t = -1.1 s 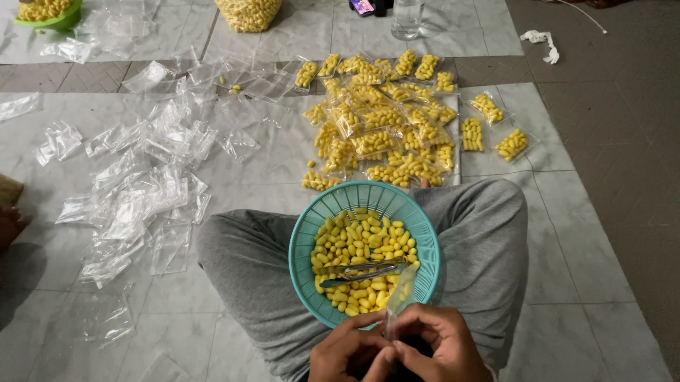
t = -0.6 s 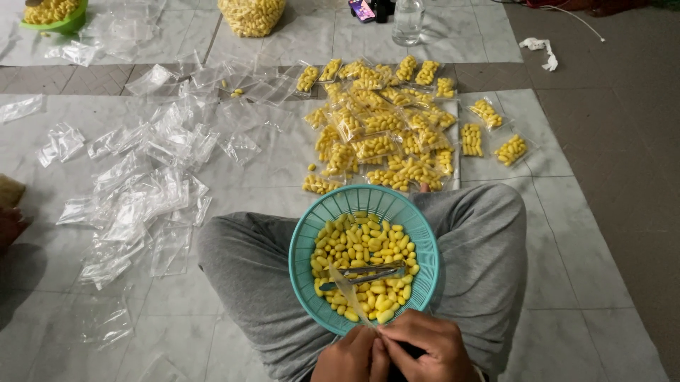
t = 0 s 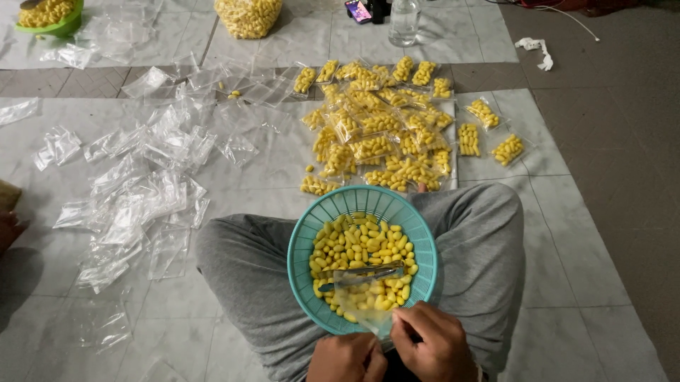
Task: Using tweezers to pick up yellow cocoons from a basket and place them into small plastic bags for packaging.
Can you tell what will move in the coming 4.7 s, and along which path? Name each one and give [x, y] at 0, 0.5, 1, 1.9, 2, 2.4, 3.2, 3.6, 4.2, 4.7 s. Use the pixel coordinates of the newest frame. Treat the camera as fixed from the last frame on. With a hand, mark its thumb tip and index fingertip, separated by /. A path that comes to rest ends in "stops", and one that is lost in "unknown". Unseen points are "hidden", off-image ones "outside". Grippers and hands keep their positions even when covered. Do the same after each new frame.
small clear plastic bag: [363, 301] [368, 322] [367, 349] [357, 348] [356, 347] [346, 326] [380, 355] [381, 341] [303, 337] [301, 334]
metal tweezers (tongs): [361, 275] [361, 275] [361, 275] [366, 287] [375, 280] [432, 288] [401, 333] [392, 327] [434, 277] [415, 275]
left hand: [379, 349]/[364, 362] [391, 344]/[370, 297] [389, 346]/[370, 322] [382, 345]/[366, 324] [381, 345]/[364, 322] [375, 329]/[352, 302] [384, 347]/[385, 317] [403, 360]/[382, 300] [329, 319]/[294, 309] [336, 344]/[284, 302]
right hand: [394, 315]/[396, 325] [385, 334]/[388, 346] [379, 307]/[376, 288] [375, 300]/[383, 291] [382, 294]/[383, 279] [449, 307]/[466, 271] [399, 351]/[382, 300] [388, 335]/[373, 294] [452, 283]/[452, 268] [418, 288]/[418, 267]

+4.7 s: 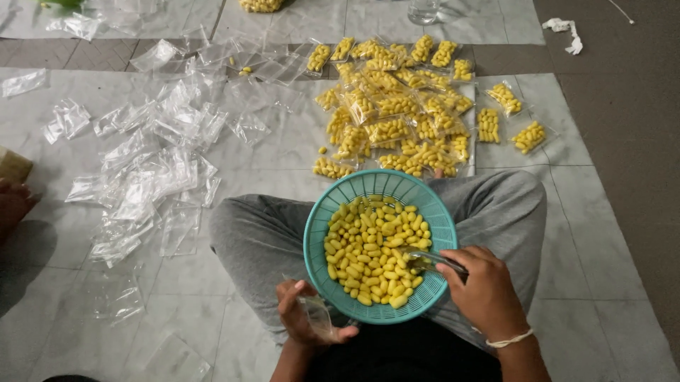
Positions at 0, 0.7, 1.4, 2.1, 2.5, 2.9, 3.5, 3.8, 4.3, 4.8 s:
small clear plastic bag: [318, 316] [340, 322] [364, 318] [358, 315] [365, 317] [357, 315] [358, 314] [357, 313] [384, 343] [381, 334]
metal tweezers (tongs): [436, 261] [438, 268] [443, 321] [441, 276] [439, 315] [461, 284] [447, 289] [465, 279] [463, 329] [488, 280]
yellow cocoon: hidden hidden hidden hidden hidden hidden [402, 289] [396, 265] [384, 340] hidden
left hand: [353, 327]/[301, 283] [373, 332]/[341, 294] [391, 332]/[367, 288] [387, 327]/[361, 287] [391, 330]/[367, 287] [386, 327]/[361, 287] [386, 327]/[362, 287] [386, 328]/[364, 284] [415, 366]/[400, 308] [408, 355]/[392, 304]
right hand: [436, 274]/[437, 253] [438, 286]/[442, 263] [454, 343]/[461, 299] [439, 287]/[445, 271] [452, 331]/[455, 299] [461, 303]/[465, 276] [452, 306]/[451, 281] [479, 299]/[493, 275] [483, 347]/[488, 309] [493, 300]/[512, 265]

